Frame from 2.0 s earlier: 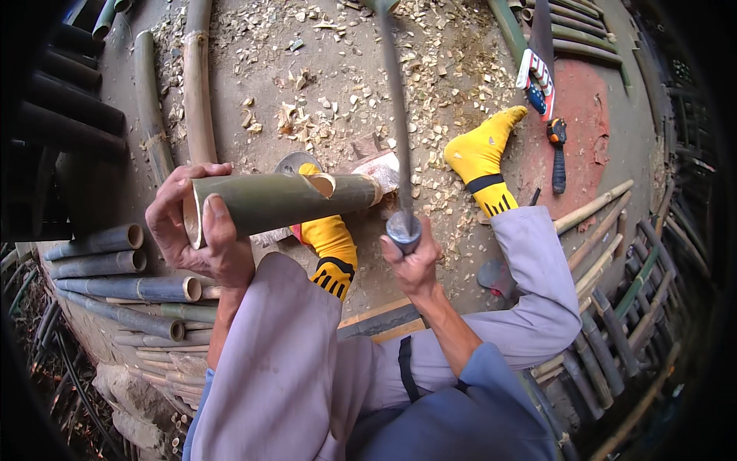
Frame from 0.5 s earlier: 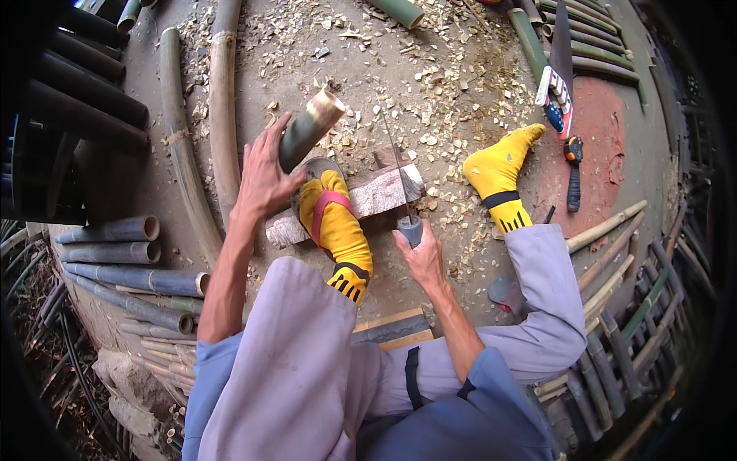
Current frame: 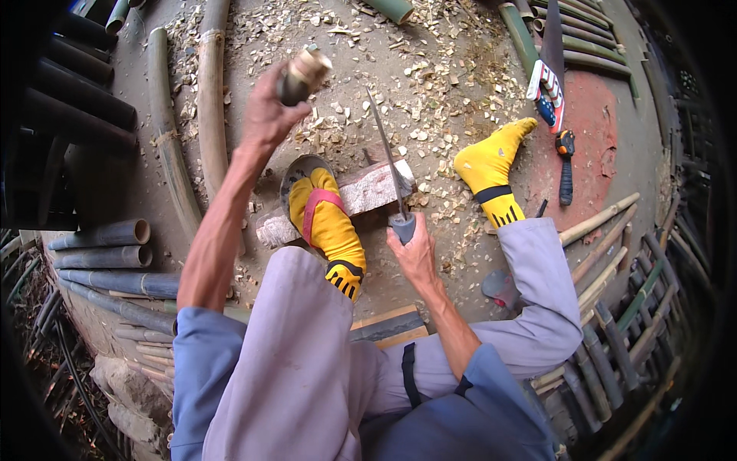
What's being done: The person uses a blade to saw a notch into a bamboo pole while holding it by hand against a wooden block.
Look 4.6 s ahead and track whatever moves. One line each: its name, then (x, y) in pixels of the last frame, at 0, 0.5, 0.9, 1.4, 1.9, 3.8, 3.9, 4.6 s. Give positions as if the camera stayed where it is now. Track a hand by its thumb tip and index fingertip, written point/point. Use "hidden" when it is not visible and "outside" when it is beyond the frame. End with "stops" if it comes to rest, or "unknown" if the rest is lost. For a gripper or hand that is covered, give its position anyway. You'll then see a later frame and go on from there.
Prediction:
green bamboo tube with oval hole and pale node end: (302, 76) (287, 161) (296, 182) (307, 178) (320, 182) (298, 189) (300, 188) (298, 196)
machete with grey handle: (390, 165) (395, 167) (418, 147) (382, 164) (388, 162) (409, 145) (424, 145) (384, 160)
left hand: (306, 106)/(285, 63) (246, 141)/(221, 106) (239, 156)/(226, 128) (275, 155)/(251, 120) (302, 164)/(266, 122) (243, 173)/(226, 133) (242, 174)/(226, 133) (236, 210)/(229, 144)

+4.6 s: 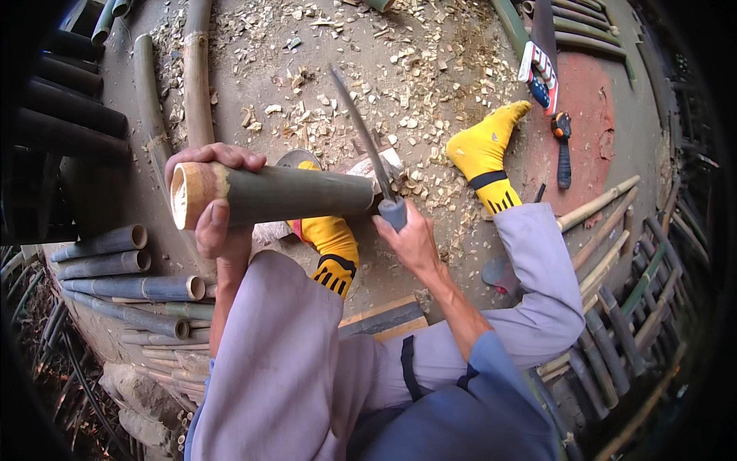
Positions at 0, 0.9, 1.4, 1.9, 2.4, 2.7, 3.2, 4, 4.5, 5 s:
green bamboo tube with oval hole and pale node end: (276, 194) (268, 187) (273, 189) (275, 192) (271, 192) (266, 199) (262, 186) (278, 186) (279, 182) (274, 200)
machete with grey handle: (372, 150) (377, 140) (398, 127) (419, 131) (430, 123) (383, 137) (369, 151) (400, 142) (382, 146) (377, 152)
left hand: (214, 214)/(205, 148) (197, 177)/(179, 143) (207, 213)/(188, 151) (221, 221)/(203, 146) (195, 193)/(174, 143) (185, 209)/(178, 155) (158, 179)/(161, 142) (199, 188)/(180, 146) (213, 183)/(190, 140) (216, 211)/(195, 149)
right hand: (378, 226)/(392, 217) (381, 219)/(395, 212) (380, 227)/(399, 215) (385, 234)/(400, 217) (384, 226)/(409, 205) (384, 221)/(403, 207) (382, 216)/(396, 204) (385, 225)/(404, 214) (385, 207)/(400, 197) (392, 212)/(404, 205)

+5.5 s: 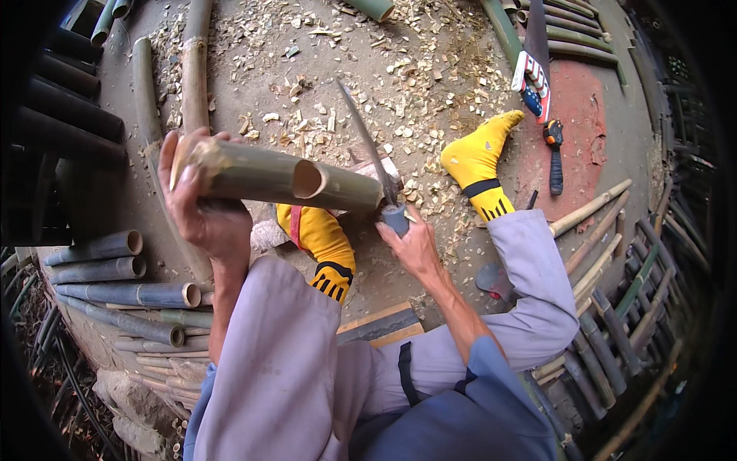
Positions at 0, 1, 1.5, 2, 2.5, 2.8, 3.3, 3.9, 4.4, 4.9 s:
green bamboo tube with oval hole and pale node end: (279, 179) (308, 186) (252, 201) (224, 120) (258, 105) stops
green bamboo tube with oval hole: (371, 8) (371, 8) (371, 8) (371, 8) (371, 8) (371, 8) (363, 12) (220, 185) (258, 193) (265, 197)
machete with grey handle: (373, 158) (410, 136) (382, 146) (374, 173) (374, 181) (374, 181) (374, 181) (374, 181) (379, 184) (373, 162)
left hand: (182, 167)/(180, 131) (215, 217)/(190, 165) (221, 218)/(202, 164) (213, 184)/(235, 180) (246, 196)/(242, 186) (254, 205)/(248, 191) (249, 221)/(241, 208) (174, 160)/(183, 135) (222, 188)/(212, 158) (189, 199)/(194, 151)
right hand: (380, 227)/(393, 218) (386, 229)/(404, 215) (381, 227)/(392, 220) (381, 231)/(394, 218) (397, 227)/(413, 219) (395, 24)/(416, 8) (368, 14)/(380, 6) (371, 219)/(373, 191) (372, 250)/(392, 234) (381, 245)/(398, 224)

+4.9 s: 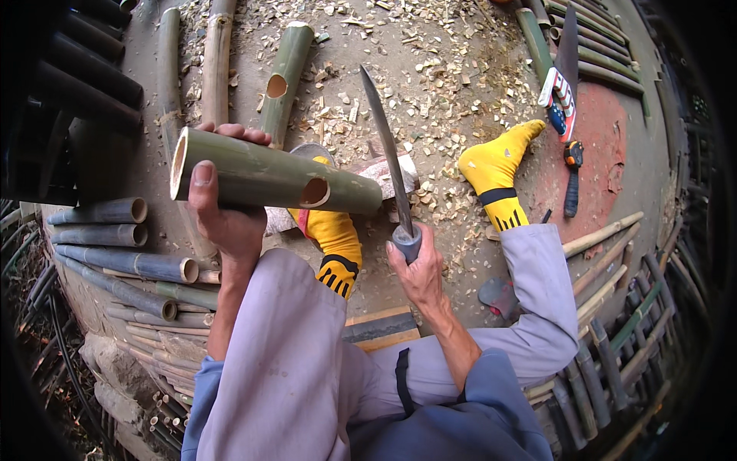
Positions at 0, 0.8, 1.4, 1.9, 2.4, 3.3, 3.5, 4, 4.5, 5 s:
green bamboo tube with oval hole: (276, 177) (278, 177) (291, 184) (288, 166) (291, 188) (289, 164) (274, 181) (275, 176) (279, 189) (278, 197)
machete with grey handle: (390, 159) (441, 133) (390, 156) (368, 158) (388, 156) (388, 154) (401, 140) (406, 132) (420, 133) (425, 133)
left hand: (197, 168)/(209, 121) (199, 176)/(208, 128) (234, 202)/(230, 132) (230, 157)/(227, 106) (220, 186)/(212, 137) (208, 163)/(216, 112) (185, 166)/(186, 129) (180, 160)/(182, 137) (203, 195)/(190, 144) (211, 225)/(197, 153)
right hand: (389, 245)/(408, 225) (391, 237)/(420, 215) (392, 215)/(407, 207) (384, 222)/(401, 210) (391, 209)/(405, 205) (393, 217)/(406, 215) (394, 226)/(411, 215) (391, 229)/(414, 213) (392, 233)/(416, 215) (388, 230)/(406, 218)

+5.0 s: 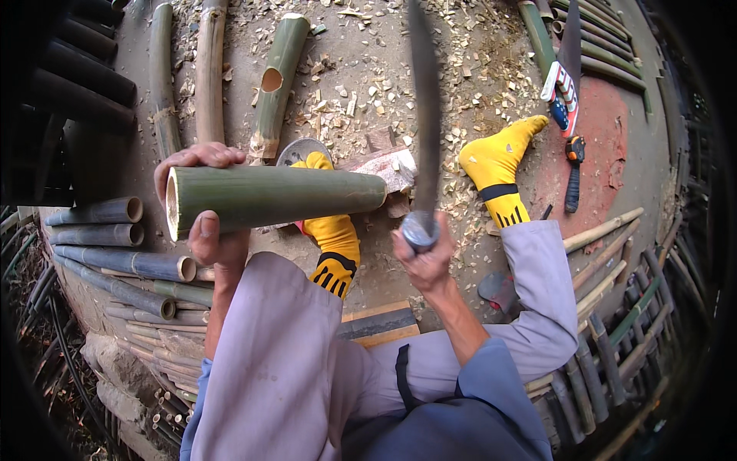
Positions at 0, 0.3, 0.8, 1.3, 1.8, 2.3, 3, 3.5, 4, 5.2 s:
green bamboo tube with oval hole: (276, 195) (275, 180) (287, 193) (294, 173) (292, 183) (292, 190) (276, 186) (278, 187) (292, 191) (289, 199)
machete with grey handle: (428, 127) (374, 151) (385, 155) (390, 150) (392, 149) (395, 149) (452, 134) (469, 134) (392, 143) (428, 132)
left hand: (206, 227)/(190, 151) (184, 162)/(182, 121) (216, 199)/(200, 135) (217, 157)/(215, 102) (226, 158)/(194, 143) (248, 193)/(202, 144) (178, 177)/(175, 143) (188, 182)/(182, 143) (219, 198)/(200, 139) (209, 211)/(161, 165)
right hand: (390, 227)/(409, 214) (384, 219)/(399, 212) (392, 219)/(406, 212) (395, 215)/(408, 207) (393, 215)/(409, 207) (396, 217)/(408, 211) (399, 235)/(423, 213) (391, 231)/(411, 213) (394, 212)/(406, 204) (398, 231)/(420, 217)

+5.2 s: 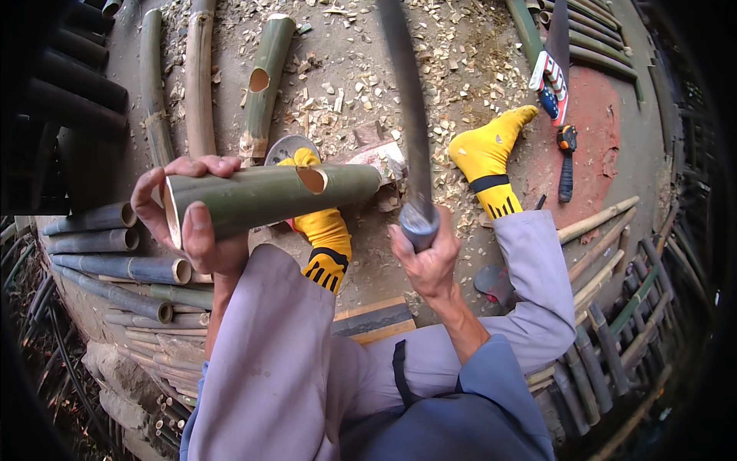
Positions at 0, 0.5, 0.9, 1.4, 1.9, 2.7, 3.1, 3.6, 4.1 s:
green bamboo tube with oval hole: (274, 196) (276, 211) (274, 193) (274, 189) (267, 191) (148, 154) (289, 177) (273, 183) (283, 174)
machete with grey handle: (415, 127) (421, 130) (382, 140) (372, 138) (381, 138) (390, 140) (381, 148) (427, 134) (415, 151)
left hand: (196, 210)/(150, 167) (217, 252)/(160, 184) (183, 176)/(151, 160) (196, 192)/(153, 187) (185, 198)/(158, 187) (203, 172)/(169, 117) (236, 140)/(220, 112) (203, 172)/(180, 138) (231, 157)/(197, 120)
right hand: (388, 227)/(410, 212) (383, 220)/(400, 210) (386, 216)/(402, 207) (380, 216)/(398, 208) (382, 211)/(397, 206) (385, 208)/(399, 204) (389, 221)/(405, 209) (384, 236)/(410, 211) (391, 224)/(413, 212)

